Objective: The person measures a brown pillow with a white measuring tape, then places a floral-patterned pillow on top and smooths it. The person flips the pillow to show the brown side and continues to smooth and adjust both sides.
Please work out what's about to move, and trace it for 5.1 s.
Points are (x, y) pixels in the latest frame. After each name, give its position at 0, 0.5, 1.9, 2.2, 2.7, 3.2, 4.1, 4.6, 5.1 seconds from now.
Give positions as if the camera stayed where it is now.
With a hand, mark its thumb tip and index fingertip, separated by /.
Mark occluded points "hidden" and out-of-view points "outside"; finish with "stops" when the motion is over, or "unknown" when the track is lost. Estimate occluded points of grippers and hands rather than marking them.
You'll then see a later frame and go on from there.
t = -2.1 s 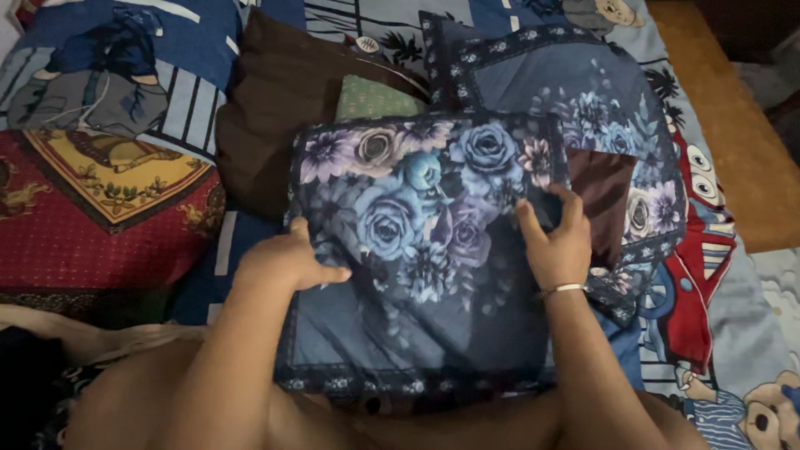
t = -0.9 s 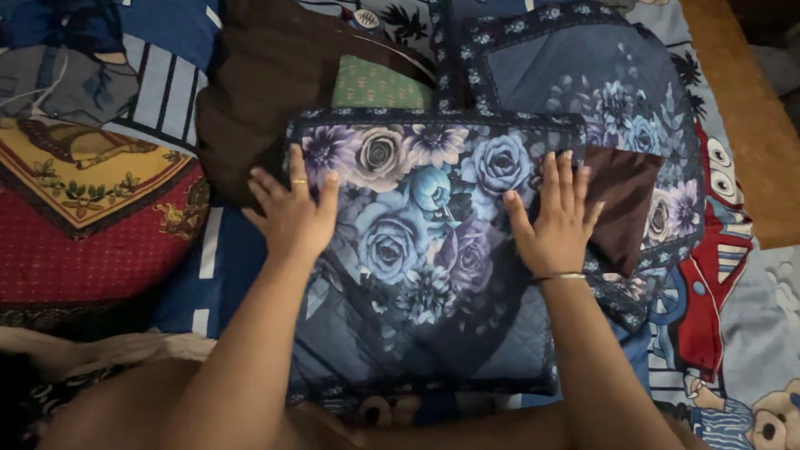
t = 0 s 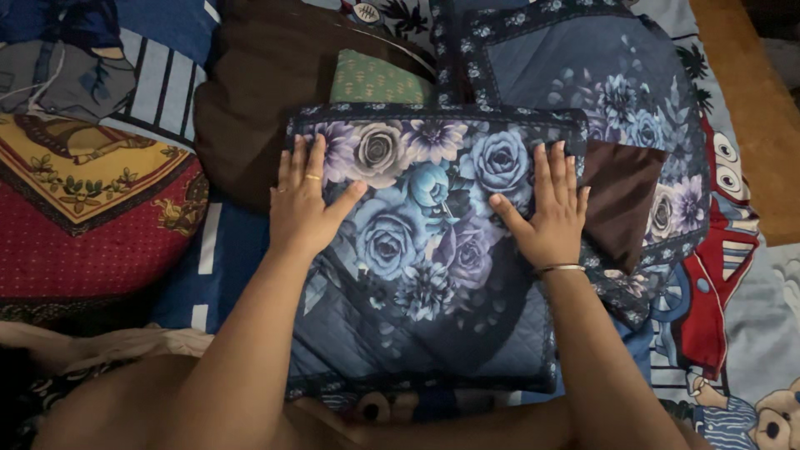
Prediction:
blue floral pillow: (428, 245) (429, 248) (443, 165) stops
left hand: (363, 189)/(317, 136) (366, 193)/(309, 144) (422, 239)/(423, 187) (363, 208)/(346, 160) (349, 210)/(320, 169) (367, 220)/(345, 174) (378, 196)/(370, 152) (380, 185)/(365, 138) (354, 181)/(325, 141)
right hand: (493, 199)/(544, 146) (490, 205)/(550, 162) (434, 235)/(454, 183) (499, 207)/(544, 168) (494, 227)/(532, 189) (512, 221)/(555, 189) (492, 206)/(515, 163) (495, 199)/(530, 154) (539, 184)/(586, 150)

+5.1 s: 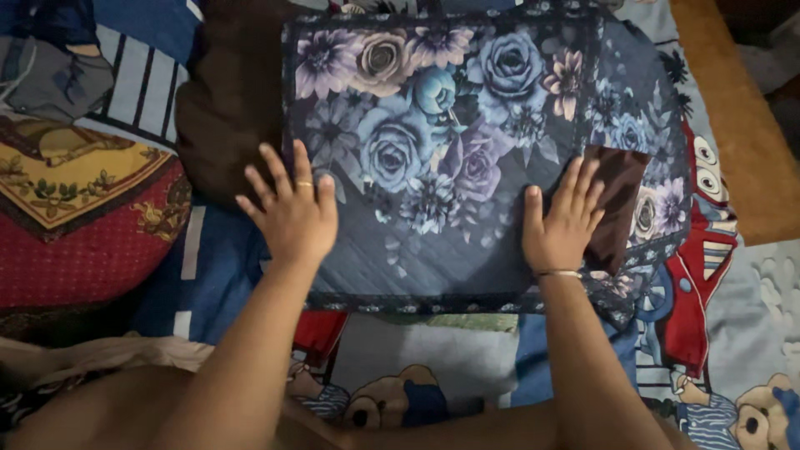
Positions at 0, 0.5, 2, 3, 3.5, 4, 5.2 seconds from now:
blue floral pillow: (434, 162) (433, 162) (417, 249) stops
left hand: (340, 180)/(310, 139) (342, 177)/(304, 137) (384, 198)/(379, 207) (431, 159)/(418, 198) (419, 175)/(414, 207) (422, 167)/(419, 200) (481, 151)/(470, 174)
right hand: (527, 184)/(573, 151) (504, 190)/(559, 154) (453, 200)/(485, 243) (420, 196)/(428, 206) (425, 203)/(430, 203) (477, 135)/(498, 162) (478, 169)/(474, 183)

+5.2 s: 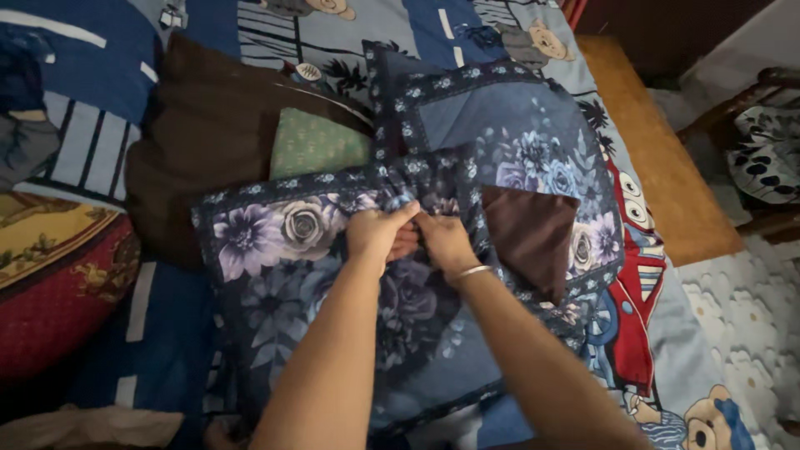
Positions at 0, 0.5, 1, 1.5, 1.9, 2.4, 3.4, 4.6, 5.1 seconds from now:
left hand: (414, 207)/(408, 227) (419, 204)/(413, 224) (383, 178)/(382, 208) (347, 192)/(351, 219) (343, 193)/(350, 212) (349, 198)/(352, 220) (283, 211)/(296, 240) (178, 210)/(200, 226) (265, 236)/(273, 260)
right hand: (418, 219)/(418, 232) (437, 149)/(445, 176) (419, 164)/(428, 189) (413, 169)/(423, 187) (364, 163)/(387, 190) (365, 188)/(373, 211) (363, 187)/(370, 207) (322, 203)/(346, 219) (322, 205)/(338, 221)

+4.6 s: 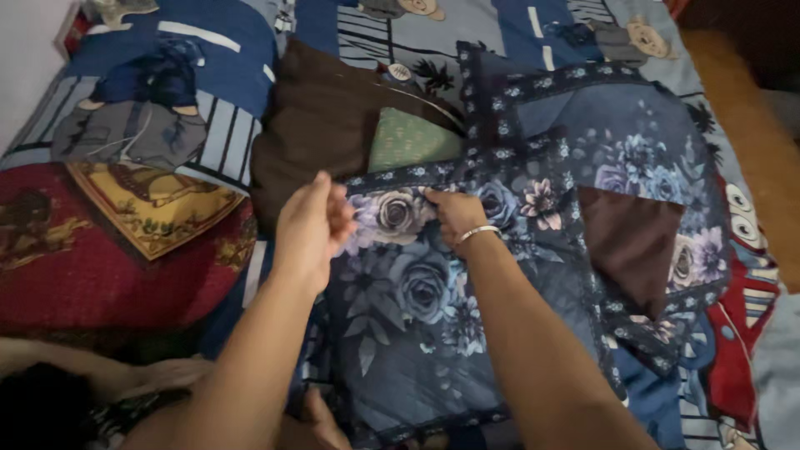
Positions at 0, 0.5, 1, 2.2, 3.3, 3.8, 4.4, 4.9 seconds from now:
left hand: (323, 185)/(336, 200) (375, 216)/(380, 238) (378, 215)/(380, 234) (365, 214)/(371, 241) (400, 173)/(399, 210) (404, 216)/(416, 252) (408, 220)/(418, 250) (474, 255)/(469, 304)
right hand: (427, 191)/(450, 207) (428, 192)/(443, 208) (404, 170)/(420, 200) (413, 202)/(433, 217) (432, 217)/(446, 238) (423, 216)/(438, 245) (457, 240)/(473, 267) (479, 244)/(485, 272)

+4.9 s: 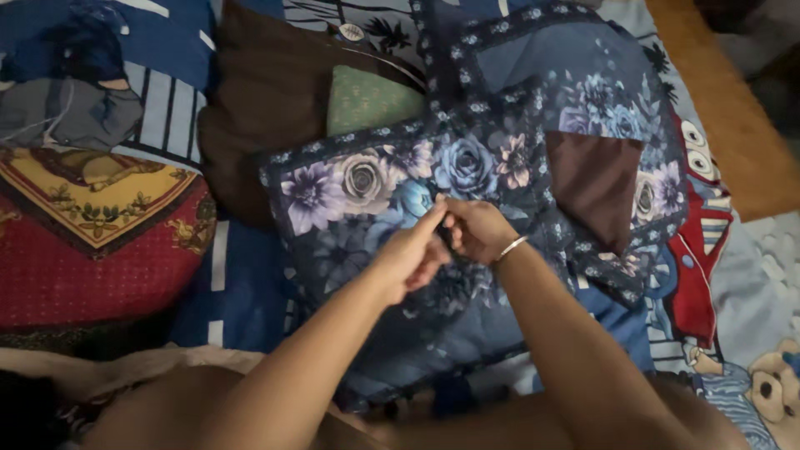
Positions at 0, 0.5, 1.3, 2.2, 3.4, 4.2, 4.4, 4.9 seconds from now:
blue floral pillow: (422, 238) (415, 244) (422, 246) (435, 169) (443, 169) (448, 166) (442, 165) (436, 168)
left hand: (437, 207)/(437, 258) (435, 221)/(426, 255) (337, 236)/(273, 229) (430, 181)/(428, 208) (421, 203)/(416, 239) (394, 186)/(389, 217) (394, 186)/(389, 218) (361, 217)/(361, 259)
right hand: (442, 197)/(450, 225) (560, 225)/(566, 259) (511, 239)/(532, 214) (464, 210)/(470, 234) (470, 207)/(494, 224) (536, 181)/(557, 214) (496, 190)/(521, 213) (491, 191)/(515, 213)

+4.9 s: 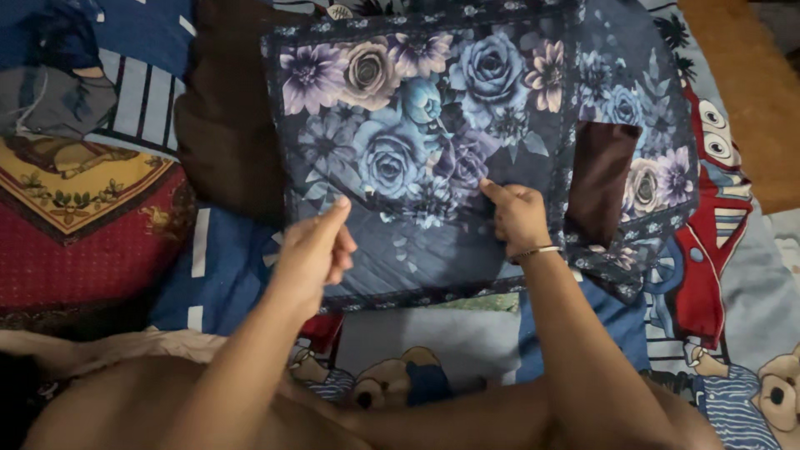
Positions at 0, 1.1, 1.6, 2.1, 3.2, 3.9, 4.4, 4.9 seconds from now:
left hand: (343, 205)/(345, 247) (475, 222)/(461, 249) (431, 194)/(426, 226) (445, 178)/(456, 203) (348, 182)/(365, 213) (364, 161)/(369, 197) (370, 160)/(375, 196) (350, 176)/(314, 150)
right hand: (487, 182)/(511, 205) (442, 218)/(436, 247) (513, 170)/(529, 200) (526, 187)/(503, 232) (472, 167)/(463, 211) (468, 160)/(467, 204) (492, 158)/(492, 195) (541, 182)/(587, 145)

